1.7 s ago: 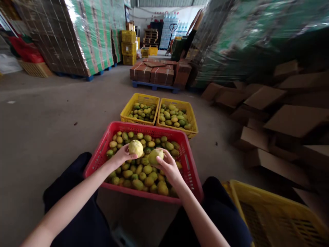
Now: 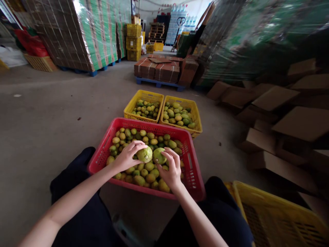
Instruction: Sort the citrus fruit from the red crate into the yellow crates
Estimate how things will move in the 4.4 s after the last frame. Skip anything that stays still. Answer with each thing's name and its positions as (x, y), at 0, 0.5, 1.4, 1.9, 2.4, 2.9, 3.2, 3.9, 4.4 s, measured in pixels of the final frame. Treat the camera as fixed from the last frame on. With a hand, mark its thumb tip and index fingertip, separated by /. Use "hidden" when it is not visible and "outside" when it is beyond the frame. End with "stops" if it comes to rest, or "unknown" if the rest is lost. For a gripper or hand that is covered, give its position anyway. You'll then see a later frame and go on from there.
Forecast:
large yellow wrinkled lemon: (145, 154) (144, 153) (144, 149) (141, 160) (143, 165) (166, 152) (167, 153) (162, 151) (161, 154)
smooth green lemon: (159, 156) (158, 156) (159, 154) (152, 157) (151, 159) (143, 150) (139, 142) (142, 146) (145, 151)
left hand: (144, 160)/(147, 148) (143, 146)/(147, 152) (142, 152)/(145, 145) (140, 150)/(144, 151) (141, 151)/(151, 152) (141, 143)/(148, 148) (136, 138)/(142, 139) (144, 152)/(140, 140) (147, 159)/(143, 145)
right hand: (161, 160)/(161, 152) (160, 153)/(159, 151) (158, 156)/(161, 147) (150, 155)/(154, 151) (138, 170)/(145, 158) (163, 153)/(162, 147) (175, 149)/(164, 151) (158, 157)/(165, 147) (156, 158)/(164, 151)

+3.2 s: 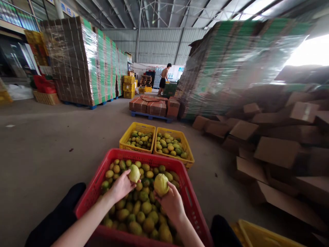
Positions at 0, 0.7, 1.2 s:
smooth green lemon: (134, 174) (137, 177) (140, 183)
left hand: (131, 169)/(137, 171) (140, 185)/(135, 171) (142, 193)/(138, 176)
right hand: (168, 181)/(158, 183) (153, 190)/(159, 178) (151, 192)/(159, 182)

